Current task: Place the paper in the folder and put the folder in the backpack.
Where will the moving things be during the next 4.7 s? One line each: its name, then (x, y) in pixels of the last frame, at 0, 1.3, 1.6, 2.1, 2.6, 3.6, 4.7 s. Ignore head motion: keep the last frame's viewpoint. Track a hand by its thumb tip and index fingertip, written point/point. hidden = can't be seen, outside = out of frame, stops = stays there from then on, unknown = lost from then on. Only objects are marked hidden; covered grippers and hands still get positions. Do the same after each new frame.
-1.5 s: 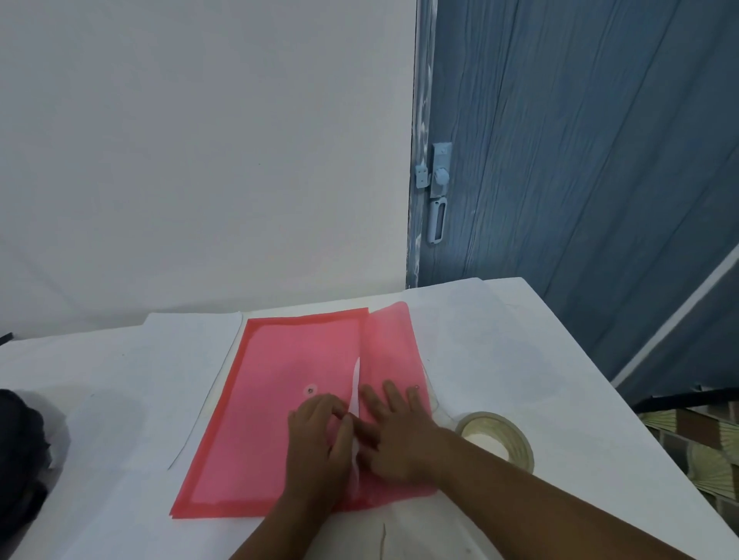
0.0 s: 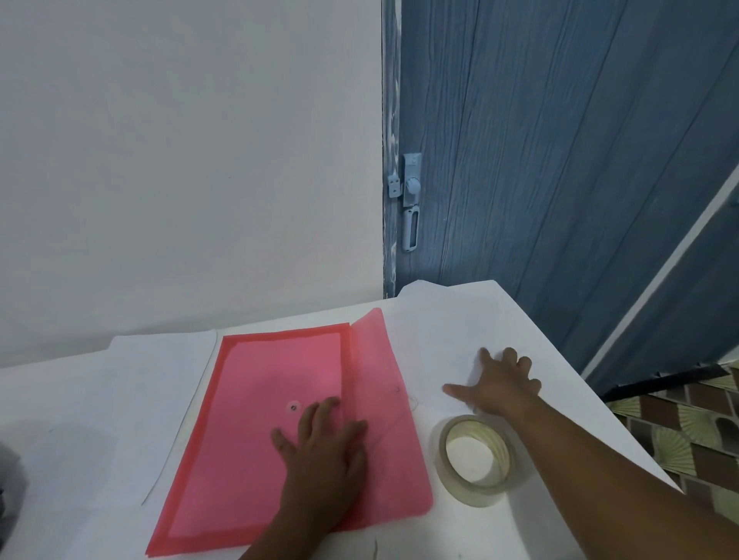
red plastic envelope folder: (289, 433) (288, 433) (289, 433) (285, 435) (271, 436) (260, 442) (267, 434)
white paper sheet: (450, 346) (452, 349) (452, 337) (386, 281) (382, 388) (376, 416) (361, 400)
left hand: (361, 445)/(364, 421) (377, 448)/(358, 433) (373, 446)/(344, 430) (378, 448)/(339, 427) (311, 436)/(301, 416) (320, 442)/(318, 415) (321, 441)/(324, 412)
right hand: (442, 385)/(483, 361) (473, 385)/(497, 374) (500, 347)/(496, 346) (424, 351)/(419, 320) (433, 418)/(437, 380) (412, 460)/(403, 424) (329, 509)/(310, 506)

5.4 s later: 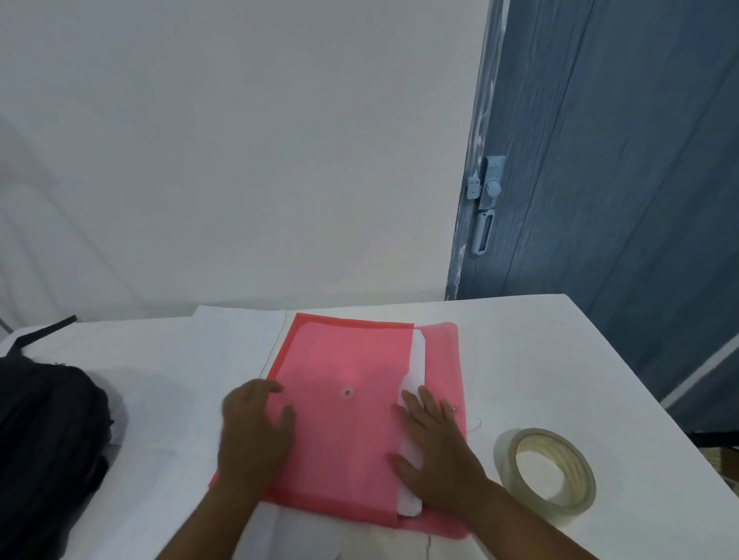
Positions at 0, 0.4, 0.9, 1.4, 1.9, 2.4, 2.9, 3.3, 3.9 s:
red plastic envelope folder: (349, 413) (350, 415) (352, 415) (357, 411) (345, 414) (301, 418) (286, 419) (275, 437) (327, 423)
white paper sheet: (214, 369) (214, 369) (214, 369) (214, 369) (214, 369) (202, 386) (241, 364) (376, 376) (505, 402)
left hand: (290, 406)/(282, 392) (272, 428)/(259, 411) (274, 436)/(266, 424) (290, 443)/(276, 414) (281, 443)/(270, 405) (222, 441)/(216, 419) (199, 441)/(203, 419) (266, 441)/(275, 404) (381, 485)/(354, 430)
right hand: (388, 451)/(393, 400) (389, 440)/(401, 394) (373, 460)/(383, 405) (369, 477)/(381, 446) (404, 421)/(382, 401) (247, 446)/(231, 443) (236, 359)/(223, 390) (387, 394)/(396, 377) (482, 458)/(523, 441)

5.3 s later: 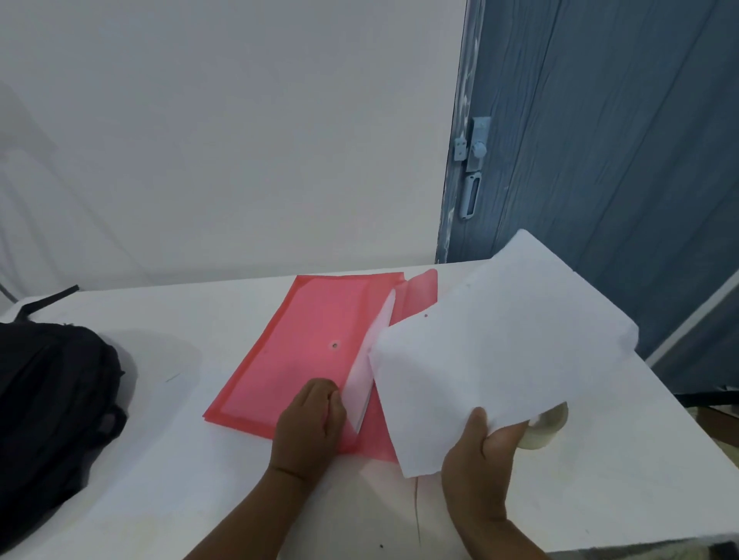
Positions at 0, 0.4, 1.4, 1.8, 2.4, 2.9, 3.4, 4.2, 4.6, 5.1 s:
red plastic envelope folder: (326, 360) (319, 359) (311, 360) (322, 364) (330, 374) (331, 374) (326, 374) (329, 373) (337, 377) (340, 379)
white paper sheet: (491, 352) (404, 370) (414, 365) (401, 361) (415, 382) (431, 396) (423, 382) (419, 394) (415, 415) hidden
left hand: (332, 394)/(335, 399) (337, 397)/(339, 406) (338, 395)/(341, 404) (351, 403)/(348, 411) (244, 384)/(244, 379) (265, 380)/(253, 363) (266, 385)/(252, 363) (266, 384)/(253, 362) (265, 382)/(258, 357) (267, 383)/(263, 359)
right hand: (480, 406)/(524, 380) (426, 398)/(426, 370) (358, 413)/(363, 367) (343, 415)/(333, 370) (355, 419)/(366, 361) (343, 371)/(342, 317) (313, 384)/(312, 325) (317, 359)/(331, 311) (328, 375)/(338, 323) (352, 393)/(348, 330)

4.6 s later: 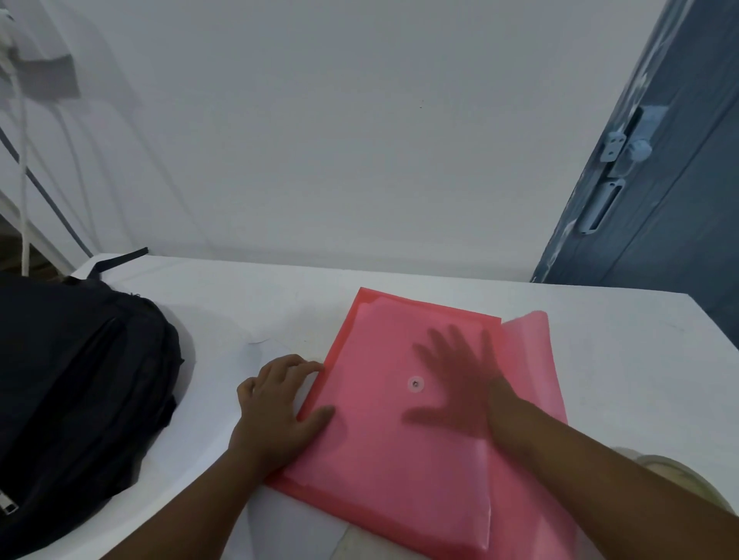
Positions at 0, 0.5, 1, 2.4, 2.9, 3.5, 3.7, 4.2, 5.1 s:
red plastic envelope folder: (416, 416) (422, 423) (425, 426) (351, 440) (225, 420) (159, 429) stops
white paper sheet: (225, 445) (225, 445) (225, 445) (225, 445) (234, 447) (210, 452) (206, 455) (159, 490) (125, 517)
left hand: (330, 402)/(322, 367) (331, 404)/(327, 370) (333, 405)/(327, 369) (330, 414)/(333, 363) (275, 389)/(274, 333) (257, 389)/(255, 370) (255, 393)/(258, 347) (248, 413)/(270, 395) (260, 408)/(275, 356)
right hand: (405, 411)/(414, 339) (435, 444)/(429, 355) (437, 435)/(440, 355) (328, 469)/(335, 420) (332, 471)/(343, 410) (307, 491)/(387, 472) (307, 494)/(378, 474) (265, 486)/(313, 469) (308, 394)/(349, 366)

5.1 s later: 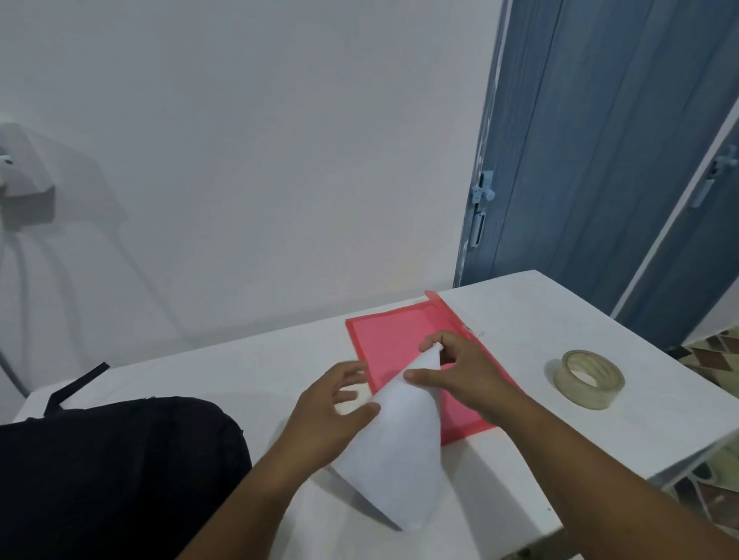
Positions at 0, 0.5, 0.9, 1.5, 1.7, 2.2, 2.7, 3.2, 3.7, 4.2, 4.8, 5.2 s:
red plastic envelope folder: (413, 350) (413, 350) (413, 350) (465, 344) (467, 346) (466, 337) (461, 332) (446, 342) (456, 336) (465, 331) (482, 325) (481, 325)
white paper sheet: (395, 445) (387, 382) (404, 387) (503, 316) (513, 322) (517, 316) (498, 325) (531, 270) (474, 288) (493, 303) (530, 315) (526, 308)
left hand: (377, 402)/(366, 366) (350, 375)/(350, 380) (355, 351)/(337, 318) (439, 363)/(422, 358) (447, 395)/(409, 367) (473, 386)/(425, 367) (451, 373)/(433, 359) (434, 373)/(427, 359) unknown
right hand: (405, 377)/(418, 352) (425, 337)/(442, 324) (441, 365)/(438, 358) (524, 317)/(523, 311) (531, 322)/(530, 316) (528, 325)/(535, 305) (510, 332)/(514, 317) (532, 291)/(542, 282) (484, 301)/(475, 291) (505, 311)/(500, 294) (548, 312)/(548, 301) (529, 319)/(533, 305)

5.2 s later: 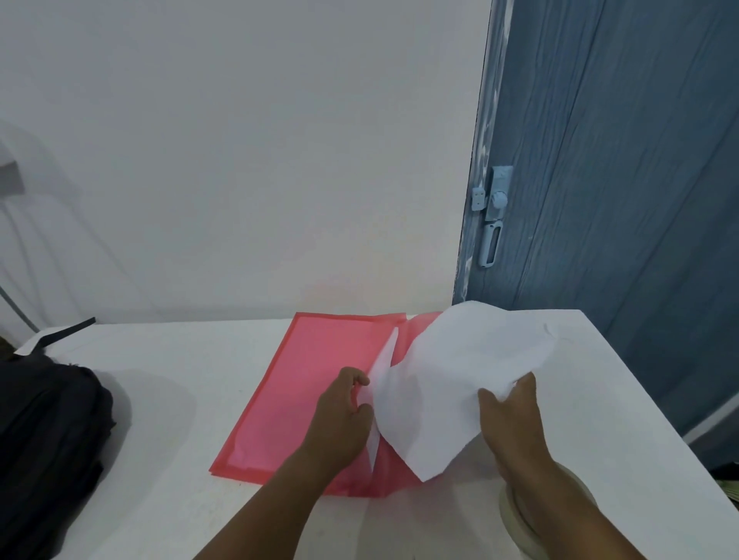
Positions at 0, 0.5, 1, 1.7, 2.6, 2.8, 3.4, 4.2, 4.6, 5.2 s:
red plastic envelope folder: (321, 400) (317, 401) (325, 399) (344, 408) (344, 412) (343, 413) (342, 414) (341, 415) (308, 461) (291, 480)
white paper sheet: (453, 381) (429, 396) (439, 394) (424, 406) (402, 400) (401, 402) hidden hidden hidden hidden
left hand: (362, 406)/(369, 389) (368, 406)/(369, 388) (367, 403)/(375, 388) (264, 421)/(256, 406) (264, 445)/(256, 407) (259, 442)/(253, 409) (256, 446)/(255, 412) (275, 460)/(265, 441) (273, 526)/(244, 500) (249, 469)/(265, 437)
right hand: (483, 391)/(498, 372) (453, 412)/(473, 381) (367, 444)/(366, 402) (367, 436)/(380, 380) (362, 446)/(386, 368) (362, 433)/(390, 366) (364, 430)/(376, 374) (383, 410)/(393, 396) (352, 407)/(352, 387) (313, 458)/(334, 438)

